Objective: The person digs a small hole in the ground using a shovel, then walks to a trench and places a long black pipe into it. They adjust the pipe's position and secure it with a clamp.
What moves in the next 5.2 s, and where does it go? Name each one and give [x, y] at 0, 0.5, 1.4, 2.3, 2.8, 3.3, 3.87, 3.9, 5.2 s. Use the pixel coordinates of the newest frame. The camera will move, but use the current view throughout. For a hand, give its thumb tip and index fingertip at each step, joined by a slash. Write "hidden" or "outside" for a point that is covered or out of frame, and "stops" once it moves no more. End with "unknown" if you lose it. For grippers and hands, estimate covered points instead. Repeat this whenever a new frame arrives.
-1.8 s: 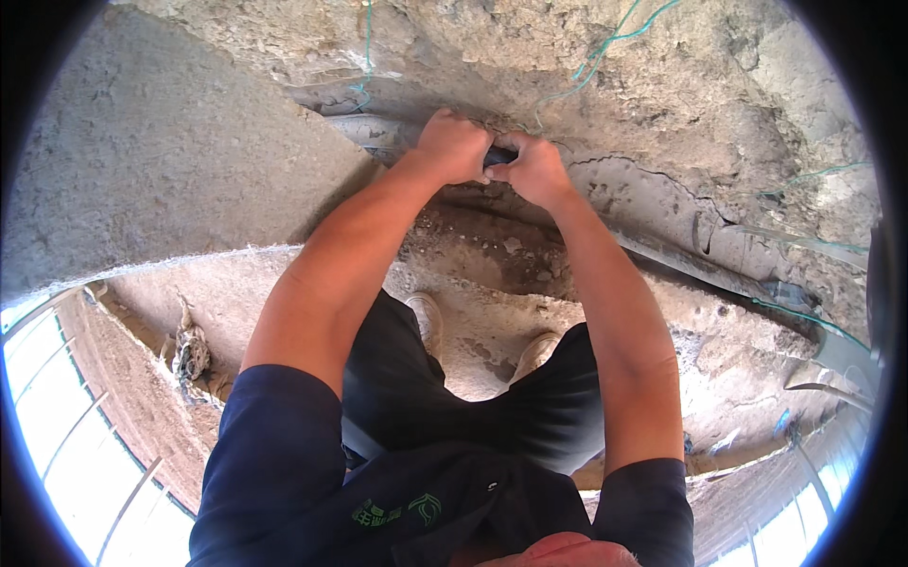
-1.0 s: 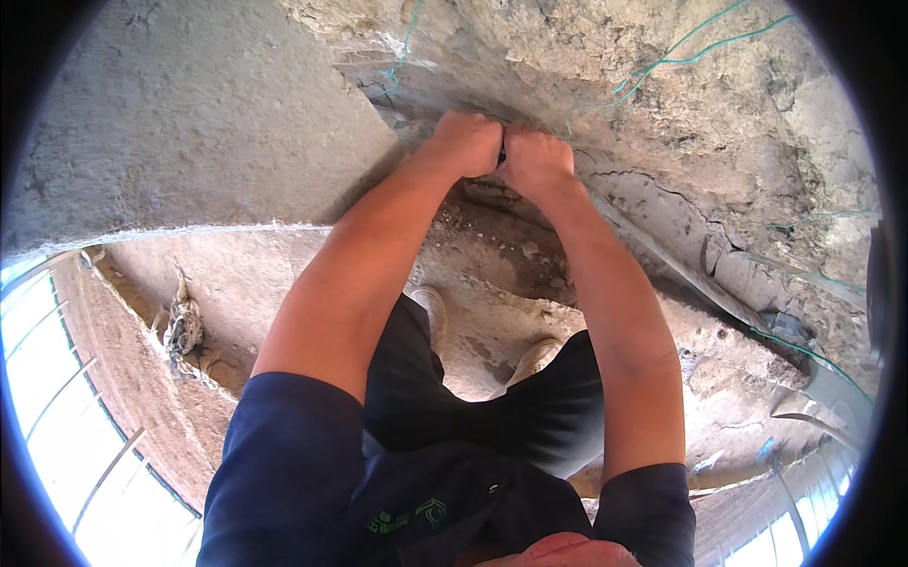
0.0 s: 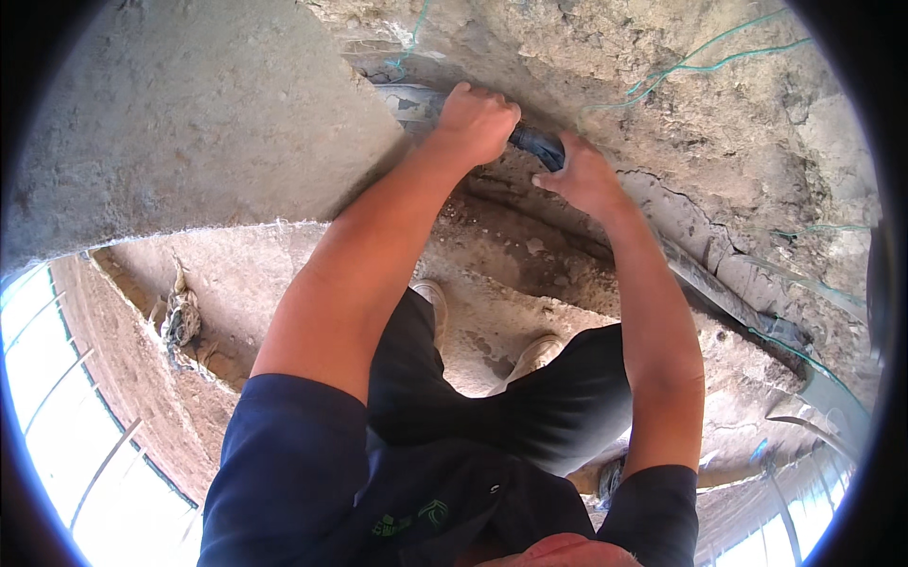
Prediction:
black flat hose with connector: [674, 259] [670, 273] [651, 248] [687, 226] stops
left hand: [498, 135]/[499, 121] [489, 149]/[498, 135] [499, 147]/[497, 140] [494, 408]/[501, 368] [549, 494]/[573, 432] [713, 515]/[665, 513] [809, 448]/[811, 437] [808, 451]/[809, 440] [799, 477]/[804, 458]
right hand: [540, 178]/[557, 135] [505, 175]/[522, 162] [527, 158]/[535, 141] [619, 470]/[632, 452] outside outside outside outside [713, 560]/[705, 558]

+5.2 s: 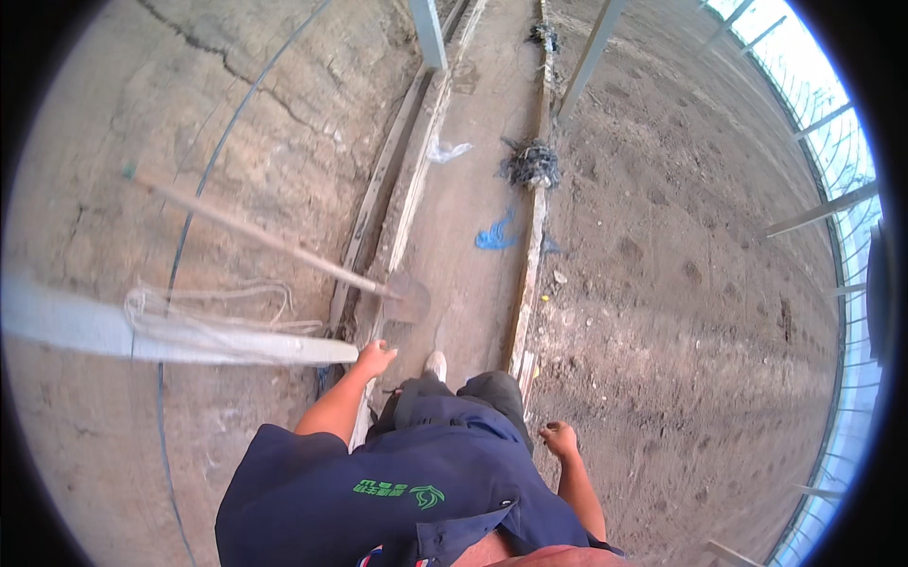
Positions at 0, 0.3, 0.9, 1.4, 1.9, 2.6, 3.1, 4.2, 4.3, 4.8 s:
left hand: [396, 351]/[382, 343] [418, 274]/[407, 267] [419, 195]/[405, 198] [450, 76]/[442, 85] [454, 49]/[450, 54] outside/[466, 2] outside outside outside outside
right hand: [538, 431]/[547, 426] [543, 367]/[550, 366] [547, 131]/[550, 133] [565, 135]/[569, 143] [550, 54]/[553, 59] [553, 17]/[556, 22] [550, 0]/[553, 4] outside outside outside

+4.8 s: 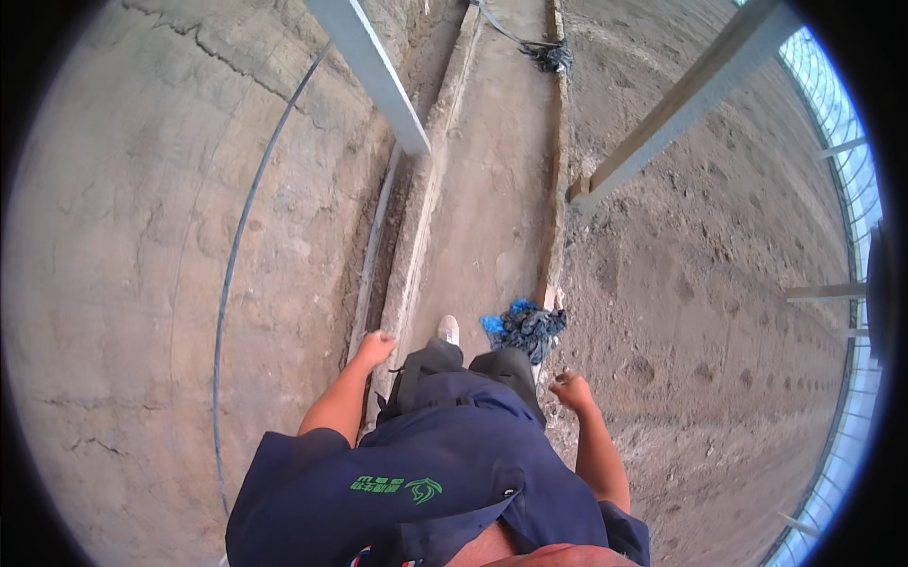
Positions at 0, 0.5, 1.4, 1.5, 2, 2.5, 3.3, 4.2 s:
dusty black flat hose: [499, 30] [499, 30] [499, 30] [499, 30] [499, 30] [510, 39] [489, 9] outside
left hand: [395, 342]/[390, 340] [403, 242]/[396, 244] [438, 71]/[433, 77] [443, 54]/[439, 59] [463, 55]/[460, 62] [512, 40]/[510, 46] [513, 16]/[511, 21] outside
right hand: [549, 385]/[558, 378] [560, 237]/[564, 236] [582, 93]/[587, 98] [583, 82]/[587, 87] [567, 48]/[570, 53] [556, 57]/[559, 63] [514, 3]/[521, 6] outside

